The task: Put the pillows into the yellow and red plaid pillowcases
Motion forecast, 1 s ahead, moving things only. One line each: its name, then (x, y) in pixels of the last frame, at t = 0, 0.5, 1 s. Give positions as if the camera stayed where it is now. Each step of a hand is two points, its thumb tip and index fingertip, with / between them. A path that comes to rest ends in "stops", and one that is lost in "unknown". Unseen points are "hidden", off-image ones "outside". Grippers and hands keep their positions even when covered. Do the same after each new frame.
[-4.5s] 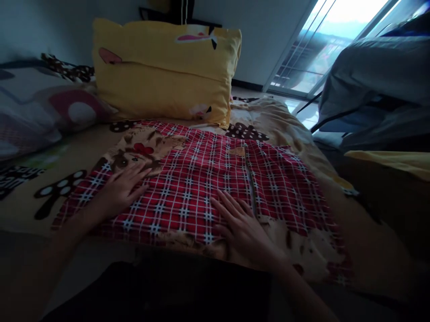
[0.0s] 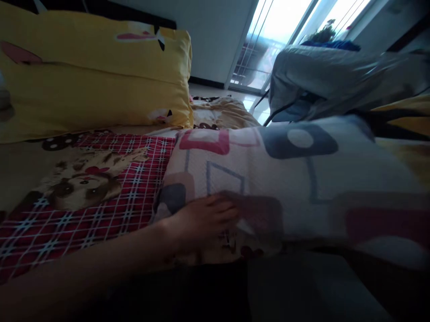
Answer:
white patterned pillow: (289, 183) (279, 190) (257, 199)
left hand: (227, 230)/(239, 220) (192, 154)/(183, 169) (196, 166)/(198, 159)

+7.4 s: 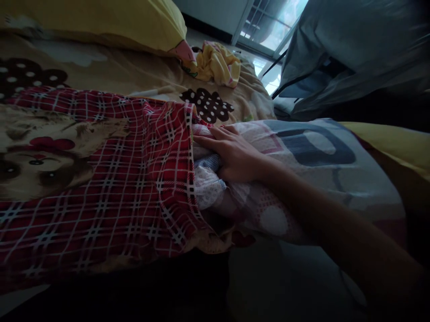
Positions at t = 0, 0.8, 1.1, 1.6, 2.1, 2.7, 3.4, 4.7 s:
white patterned pillow: (296, 174) (293, 177) (292, 179) (284, 180) (301, 188) (279, 188) (287, 171) (286, 162)
red plaid pillowcase: hidden (113, 195) (105, 171) (100, 178) (116, 176) (102, 175) (112, 152) (111, 188)

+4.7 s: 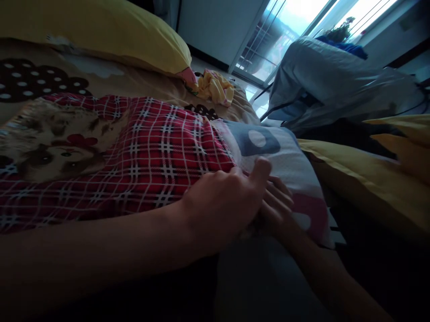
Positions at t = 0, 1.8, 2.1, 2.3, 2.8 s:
white patterned pillow: (262, 161) (250, 176) (244, 170) (243, 168) (250, 163)
red plaid pillowcase: (131, 165) hidden (121, 178) (118, 155) hidden
right hand: (250, 202)/(233, 186) (225, 132)/(223, 132) (238, 167)/(234, 145) (243, 218)/(239, 199) (237, 185)/(230, 170)

